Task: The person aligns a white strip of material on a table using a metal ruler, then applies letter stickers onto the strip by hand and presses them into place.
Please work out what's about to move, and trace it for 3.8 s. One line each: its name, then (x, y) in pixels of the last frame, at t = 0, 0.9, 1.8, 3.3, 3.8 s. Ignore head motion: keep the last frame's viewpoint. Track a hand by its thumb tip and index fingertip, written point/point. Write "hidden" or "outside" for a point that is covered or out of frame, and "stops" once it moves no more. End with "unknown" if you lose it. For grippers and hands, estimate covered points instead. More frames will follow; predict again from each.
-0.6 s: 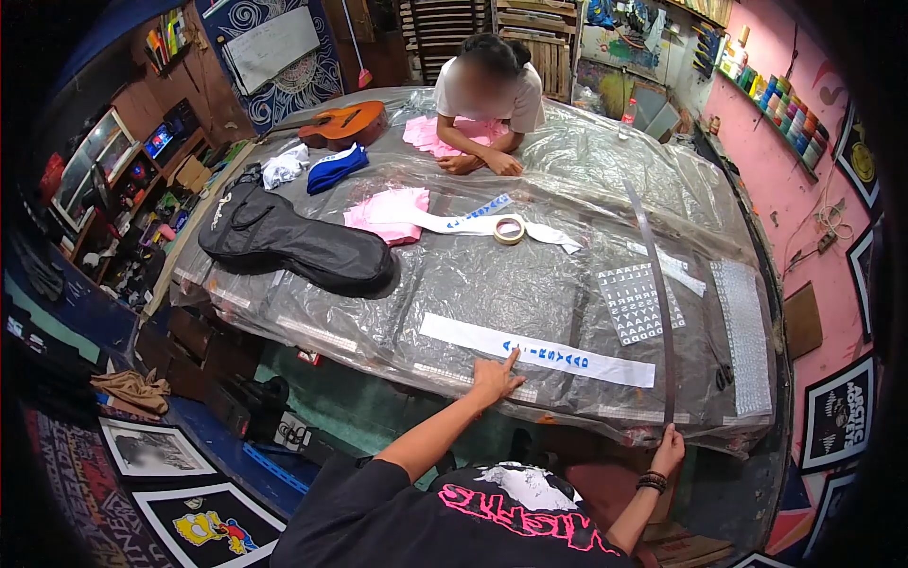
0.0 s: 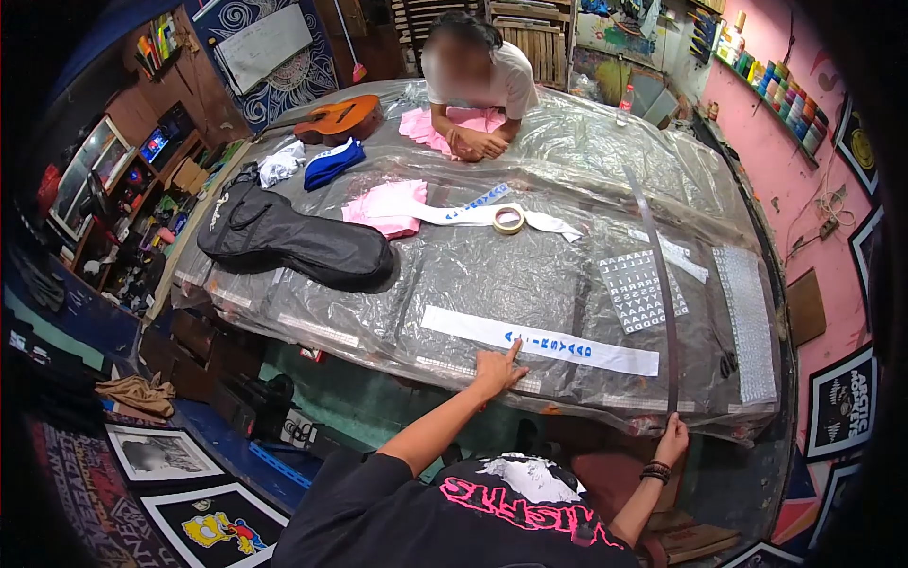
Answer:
long metal ruler: (663, 283) (663, 288) (671, 297) (653, 278) (550, 294)
left hand: (527, 370)/(519, 338) (527, 370)/(517, 337) (556, 379)/(569, 350) (558, 393)/(558, 366) (414, 240)/(394, 223)
right hand: (678, 412)/(667, 424) (675, 412)/(665, 422) (678, 419)/(668, 428) (697, 350)/(694, 361) (642, 324)/(648, 332)

